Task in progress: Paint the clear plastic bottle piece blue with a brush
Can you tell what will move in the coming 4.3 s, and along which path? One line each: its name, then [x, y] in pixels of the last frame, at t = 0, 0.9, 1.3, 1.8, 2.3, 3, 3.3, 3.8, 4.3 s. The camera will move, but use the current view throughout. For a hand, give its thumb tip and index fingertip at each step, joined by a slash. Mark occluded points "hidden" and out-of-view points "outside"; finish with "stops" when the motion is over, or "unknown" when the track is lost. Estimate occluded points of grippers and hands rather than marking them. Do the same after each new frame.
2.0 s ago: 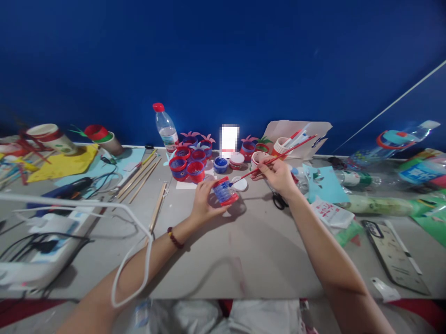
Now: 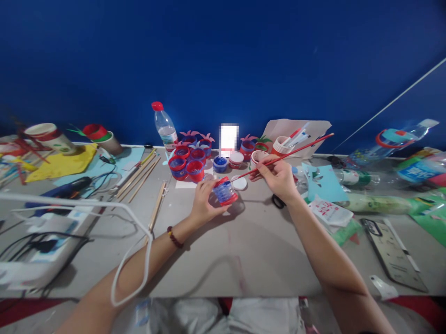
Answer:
right hand: [256, 164]/[259, 166] [254, 168]/[255, 170] [253, 169]/[254, 173] [253, 170]/[254, 175] [253, 170]/[253, 174] [251, 170]/[252, 176] [254, 167]/[256, 171] [253, 168]/[255, 171] [259, 164]/[261, 166]

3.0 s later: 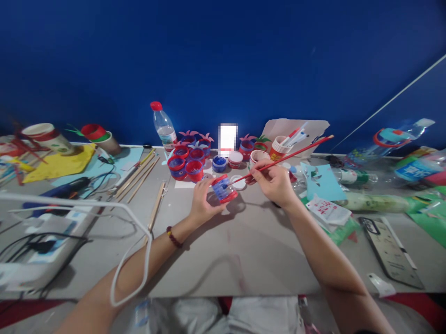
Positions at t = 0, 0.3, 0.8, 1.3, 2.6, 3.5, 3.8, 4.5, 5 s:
right hand: [250, 170]/[251, 175] [253, 166]/[254, 170] [252, 168]/[254, 170] [257, 163]/[259, 165] [259, 163]/[264, 166] [258, 163]/[262, 166] [248, 170]/[250, 177] [251, 168]/[254, 172] [253, 166]/[255, 171]

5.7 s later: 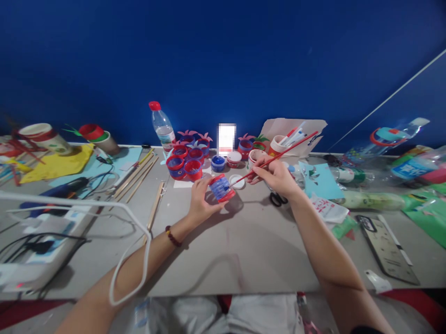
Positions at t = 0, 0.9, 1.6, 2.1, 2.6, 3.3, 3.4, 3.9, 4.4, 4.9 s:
right hand: [250, 167]/[254, 171] [253, 172]/[253, 173] [255, 170]/[257, 171] [260, 167]/[265, 167] [254, 173]/[256, 173] [253, 174]/[255, 174] [250, 177]/[252, 177] [254, 175]/[255, 175] [254, 174]/[255, 174] [255, 172]/[259, 171]

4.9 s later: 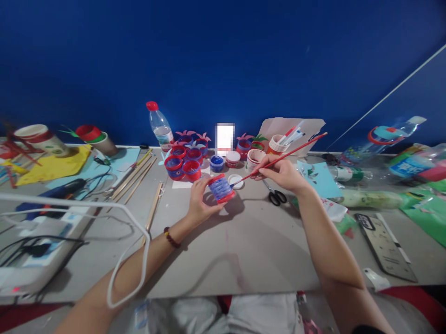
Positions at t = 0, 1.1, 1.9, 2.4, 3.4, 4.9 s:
right hand: [254, 172]/[258, 171] [257, 180]/[254, 180] [252, 182]/[250, 180] [254, 183]/[253, 182] [263, 175]/[265, 175] [261, 166]/[261, 168]

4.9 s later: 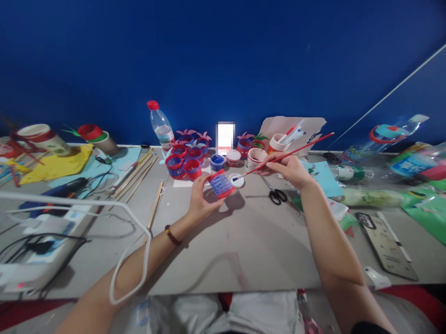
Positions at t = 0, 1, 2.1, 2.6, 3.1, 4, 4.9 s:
red-rimmed plastic bottle piece with blue paint: [221, 185] [226, 188] [226, 190] stops
long red paintbrush: [276, 159] [259, 189] [256, 137] [241, 143] [239, 146] stops
left hand: [223, 197]/[212, 176] [227, 206]/[215, 177] [227, 204]/[217, 178] [226, 203]/[218, 179] [227, 205]/[218, 180] stops
right hand: [261, 165]/[262, 167] [239, 198]/[233, 174] [239, 139]/[232, 141] [231, 146]/[226, 150] [225, 151]/[221, 152] stops

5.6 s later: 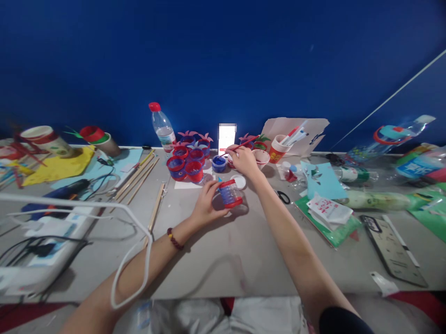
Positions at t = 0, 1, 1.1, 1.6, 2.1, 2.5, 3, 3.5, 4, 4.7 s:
long red paintbrush: [239, 147] [240, 144] [238, 146] [240, 145] [239, 146] [239, 145] [239, 145] [254, 139] [274, 149] [269, 169]
right hand: [229, 150]/[223, 153] [231, 149]/[224, 153] [230, 150]/[224, 154] [231, 149]/[226, 153] [230, 150]/[225, 155] [231, 149]/[226, 154] [229, 150]/[225, 156] [243, 139]/[239, 146] [262, 142]/[260, 153] [262, 169]/[259, 173]

